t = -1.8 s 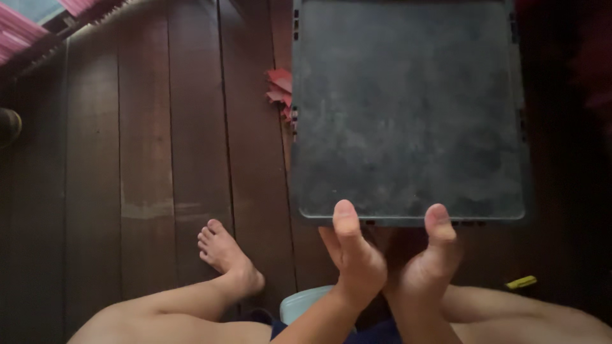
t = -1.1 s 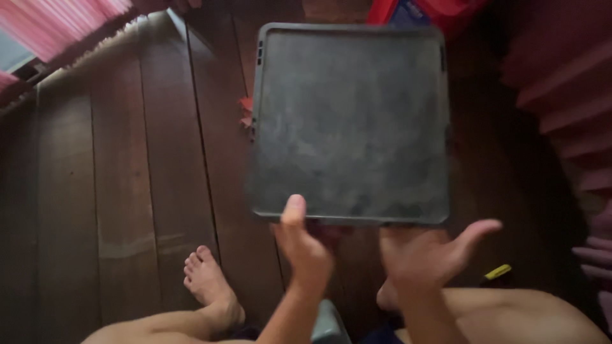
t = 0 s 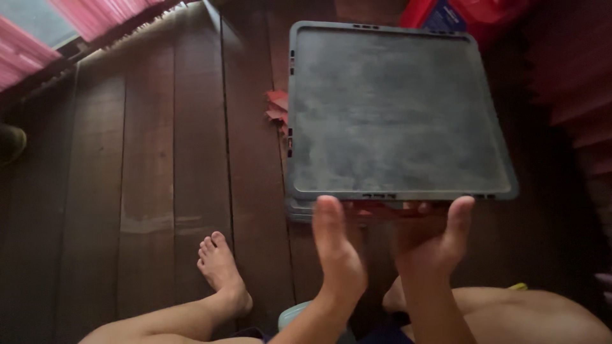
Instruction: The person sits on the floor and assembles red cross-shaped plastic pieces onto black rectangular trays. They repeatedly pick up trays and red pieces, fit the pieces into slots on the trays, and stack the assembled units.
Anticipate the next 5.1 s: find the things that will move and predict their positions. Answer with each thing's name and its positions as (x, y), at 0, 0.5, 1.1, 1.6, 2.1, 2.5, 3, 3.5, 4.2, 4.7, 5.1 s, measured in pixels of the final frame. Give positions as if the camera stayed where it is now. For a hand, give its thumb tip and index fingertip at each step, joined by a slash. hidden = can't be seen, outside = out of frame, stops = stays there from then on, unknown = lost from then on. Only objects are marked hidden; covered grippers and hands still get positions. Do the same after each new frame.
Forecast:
black tray rack with red cross supports: (394, 115) (391, 128) (389, 127) (390, 120) (383, 126) (383, 127) (376, 129) (377, 131) (359, 157) (356, 156) (349, 157)
left hand: (325, 207)/(338, 190) (340, 210)/(340, 197) (369, 209)/(368, 211) (367, 204)/(368, 183) (361, 202)/(365, 213) (354, 196)/(358, 194) (327, 231)/(344, 201) (369, 197)/(377, 188) (377, 197)/(381, 192) (370, 195)/(378, 186) (367, 193)/(376, 186)
right hand: (468, 203)/(438, 193) (463, 219)/(434, 197) (459, 213)/(436, 185) (469, 212)/(436, 198) (420, 228)/(428, 200) (440, 245)/(432, 214) (431, 241)/(463, 209) (398, 193)/(388, 161) (409, 181)/(388, 166) (407, 185)/(385, 175) (402, 180)/(380, 168)

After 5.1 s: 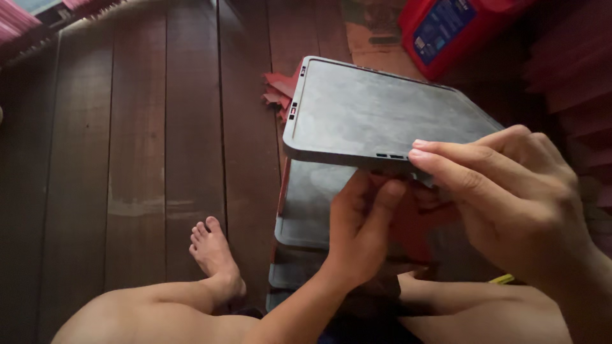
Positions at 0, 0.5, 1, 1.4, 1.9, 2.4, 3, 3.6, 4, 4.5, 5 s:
black tray rack with red cross supports: (381, 148) (382, 148) (385, 147) (382, 146) (373, 146) (373, 146) (398, 137) (378, 143) (406, 137) (412, 107) (388, 109)
left hand: (396, 186)/(403, 179) (397, 188)/(404, 175) (396, 191)/(403, 181) (391, 184)/(398, 177) (355, 167)/(361, 162) (352, 164)/(362, 157) (385, 183)/(401, 168) (352, 156)/(369, 151) (300, 106)/(324, 116) (212, 167)/(210, 163) (416, 192)/(423, 178)
right hand: (440, 174)/(420, 161) (429, 183)/(417, 160) (423, 195)/(392, 159) (425, 207)/(420, 150) (447, 205)/(484, 147) (441, 192)/(462, 162) (359, 192)/(385, 136) outside (512, 154)/(522, 124) (495, 155)/(516, 137) (410, 193)/(406, 177)

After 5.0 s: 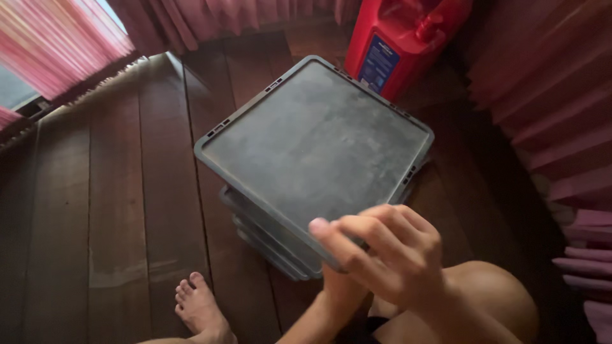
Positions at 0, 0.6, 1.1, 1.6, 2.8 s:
black tray rack with red cross supports: (314, 162) (352, 175) (353, 179) (359, 184) (361, 177)
left hand: (364, 224)/(367, 211) (333, 225)/(336, 224) (333, 231)/(337, 218) (333, 227)/(343, 218) (307, 208)/(318, 204)
right hand: (328, 234)/(315, 224) (352, 202)/(340, 193) (355, 209)/(340, 195) (351, 213)/(329, 195) (404, 213)/(403, 194)

